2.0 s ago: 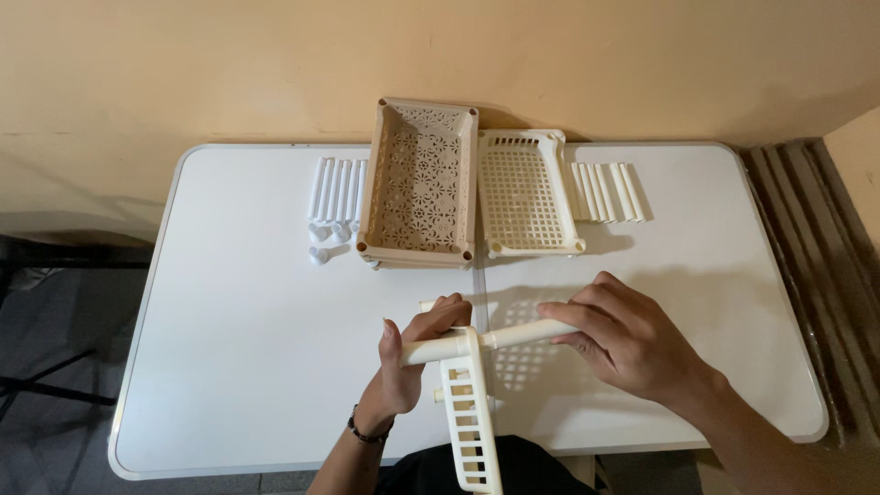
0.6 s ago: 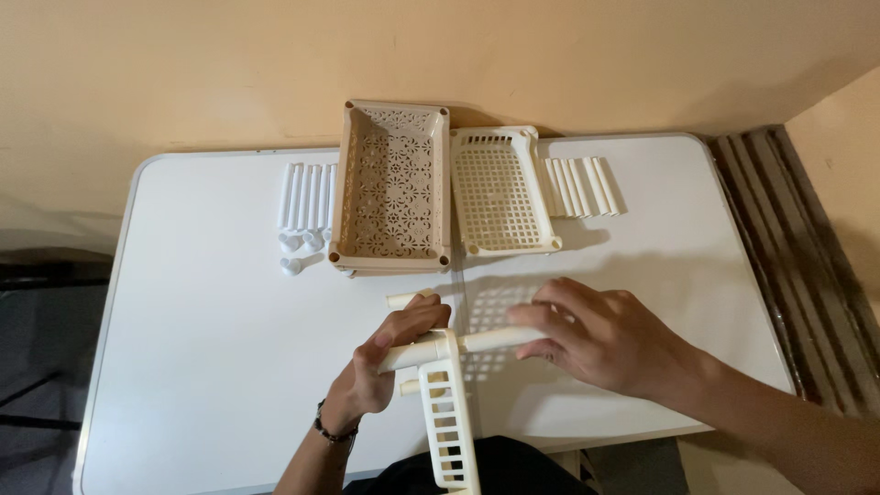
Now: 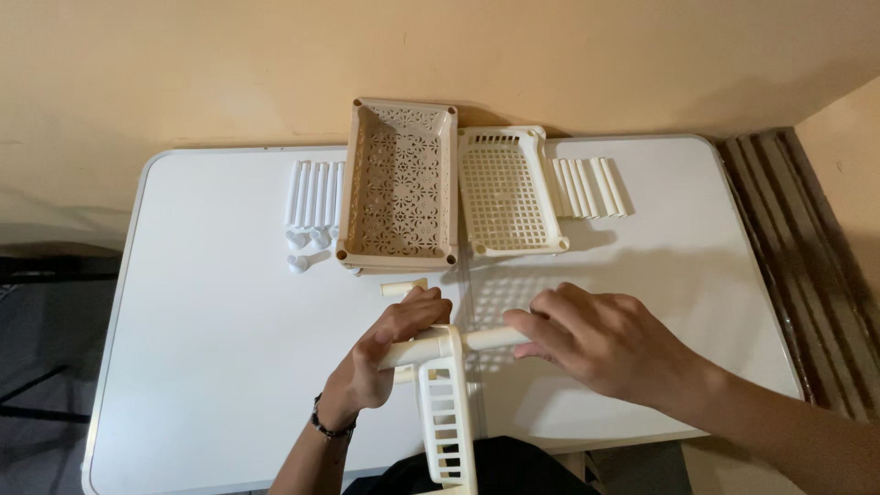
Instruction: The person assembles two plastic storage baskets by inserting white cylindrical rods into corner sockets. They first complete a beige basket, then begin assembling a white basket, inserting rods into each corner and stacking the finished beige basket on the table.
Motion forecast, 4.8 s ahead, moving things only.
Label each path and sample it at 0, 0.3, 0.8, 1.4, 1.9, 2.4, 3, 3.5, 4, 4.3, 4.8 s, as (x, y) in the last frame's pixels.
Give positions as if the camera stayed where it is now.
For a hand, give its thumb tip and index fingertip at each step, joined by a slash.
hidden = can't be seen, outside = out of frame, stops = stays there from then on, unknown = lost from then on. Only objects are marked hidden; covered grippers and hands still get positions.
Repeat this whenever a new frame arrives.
cream lattice basket with short legs: (444, 410) (451, 411) (449, 411) (464, 407) (457, 410) (437, 362) (409, 333) (421, 312) (422, 323) (438, 323) (439, 316)
cream plastic rod: (509, 336) (519, 350) (522, 355) (533, 348) (531, 363) (513, 282) (484, 244) (498, 240) (497, 234) (515, 226) (517, 230)
cream plastic rod: (613, 186) (613, 186) (613, 186) (613, 186) (613, 186) (613, 186) (613, 186) (618, 165) (599, 199) (518, 320) (508, 336)
left hand: (360, 338)/(418, 339) (361, 339)/(430, 342) (370, 330)/(426, 345) (383, 344)/(465, 314) (380, 347)/(463, 330) (327, 303)/(398, 248) (411, 352)/(333, 274) (401, 326)/(334, 271) (410, 331)/(353, 284) (436, 336)/(393, 289) (445, 338)/(401, 320)
right hand: (517, 353)/(514, 317) (536, 362)/(527, 354) (545, 376)/(537, 364) (548, 358)/(533, 337) (542, 365)/(536, 382) (518, 305)/(515, 291) (492, 236)/(481, 248) (624, 171)/(635, 169) (609, 222)/(607, 218) (534, 334)/(533, 310) (524, 347)/(518, 321)

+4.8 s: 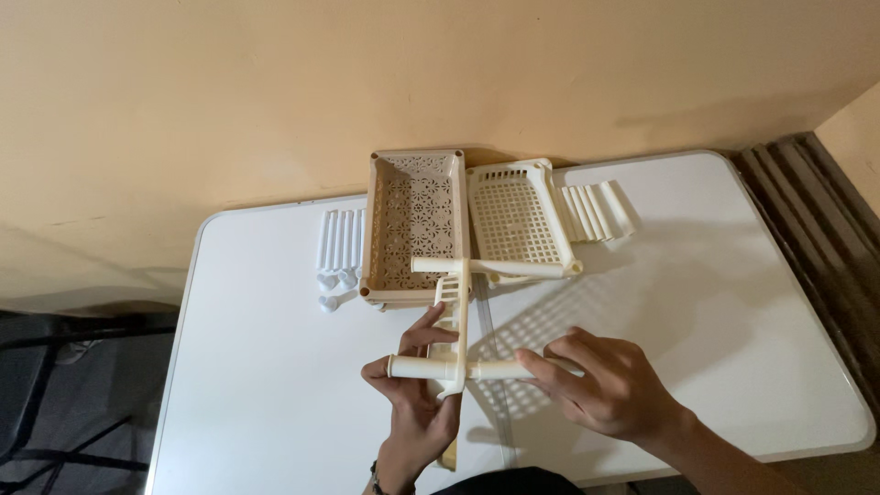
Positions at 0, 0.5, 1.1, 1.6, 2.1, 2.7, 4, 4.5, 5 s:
cream lattice basket with short legs: (448, 351) (446, 347) (446, 347) (442, 349) (447, 350) (444, 351) (436, 393) (417, 373) (449, 393)
cream plastic rod: (517, 268) (505, 265) (501, 265) (501, 269) (511, 277) (507, 276) (519, 295) (418, 238) (534, 271)
cream plastic rod: (516, 368) (519, 375) (518, 369) (516, 371) (517, 384) (521, 389) (504, 391) (317, 325) (431, 241)
left hand: (456, 371)/(413, 354) (454, 367)/(421, 355) (445, 376)/(444, 355) (440, 388)/(442, 356) (450, 375)/(421, 362) (447, 382)/(422, 367) (427, 377)/(387, 343) (346, 356)/(328, 324) (374, 315)/(400, 295)
right hand: (532, 378)/(522, 353) (528, 389)/(520, 359) (517, 381)/(522, 354) (524, 383)/(520, 360) (535, 400)/(522, 375) (539, 393)/(530, 385) (565, 355)/(515, 389) (522, 383)/(508, 365) (507, 401)/(483, 383)

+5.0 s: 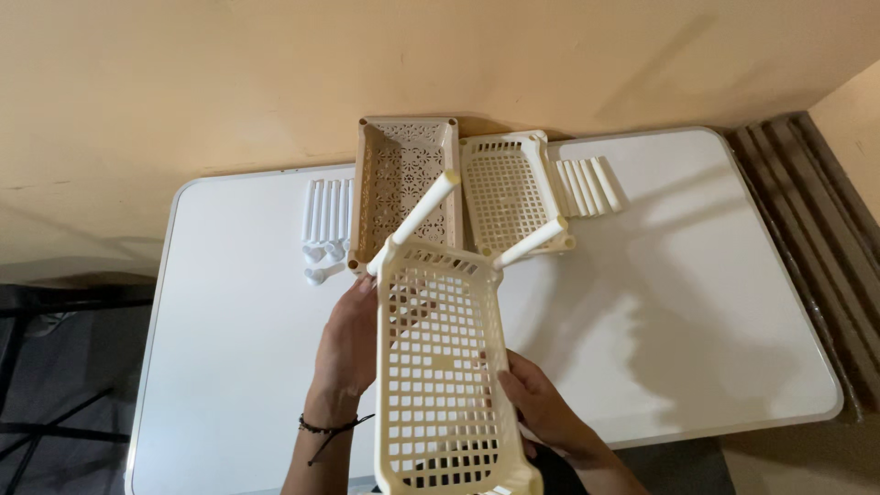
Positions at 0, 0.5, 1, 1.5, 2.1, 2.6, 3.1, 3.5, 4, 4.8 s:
cream lattice basket with short legs: (440, 364) (468, 335) (465, 348) (459, 363) (444, 359) (442, 358) (443, 381) (447, 390) stops
cream plastic rod: (529, 242) (598, 259) (596, 347) (571, 364) (550, 358) (542, 358) (529, 378) (517, 392) (500, 379) (499, 368)
cream plastic rod: (424, 209) (515, 179) (568, 241) (546, 268) (517, 271) (514, 273) (508, 286) (497, 288) (482, 292) (478, 279)
cream plastic rod: (605, 184) (605, 184) (605, 184) (605, 184) (605, 184) (619, 173) (609, 221) (537, 301) (501, 329) (503, 348)
left hand: (363, 285)/(391, 265) (366, 399)/(332, 305) (426, 359)/(359, 284) (424, 357)/(375, 313) (408, 355)/(355, 315) (419, 346)/(364, 311) (437, 358)/(372, 321) (462, 360)/(397, 320) (475, 368)/(407, 322) (478, 384)/(408, 337)
right hand: (499, 372)/(474, 354) (515, 360)/(492, 347) (480, 400)/(471, 372) (537, 481)/(558, 487) (630, 185)/(635, 187) (621, 198)/(629, 196) (616, 239)/(608, 241) (537, 315)/(535, 293) (519, 340)/(515, 310) (523, 363)/(511, 323)

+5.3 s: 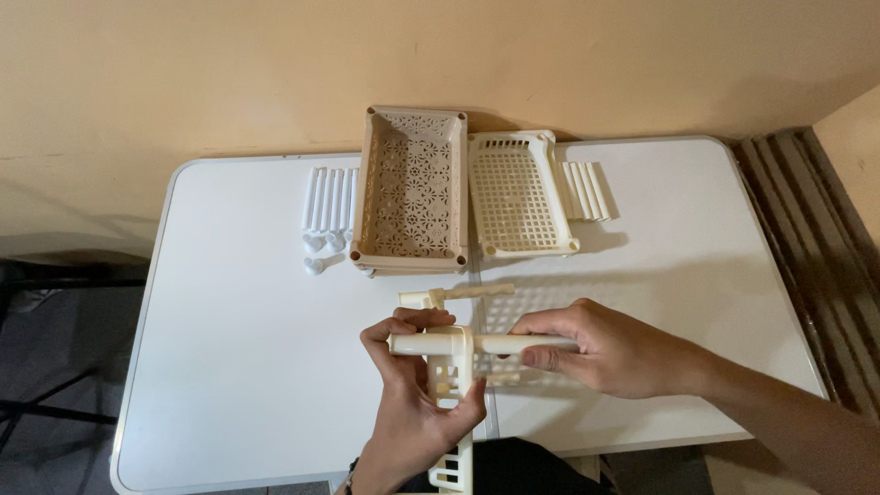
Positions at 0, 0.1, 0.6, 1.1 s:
cream plastic rod: (480, 292) (463, 284) (467, 283) (476, 297)
cream plastic rod: (525, 344) (516, 335) (515, 340) (507, 348)
right hand: (523, 364)/(508, 358) (513, 354)/(518, 320) (521, 363)/(511, 332) (503, 359)/(503, 363)

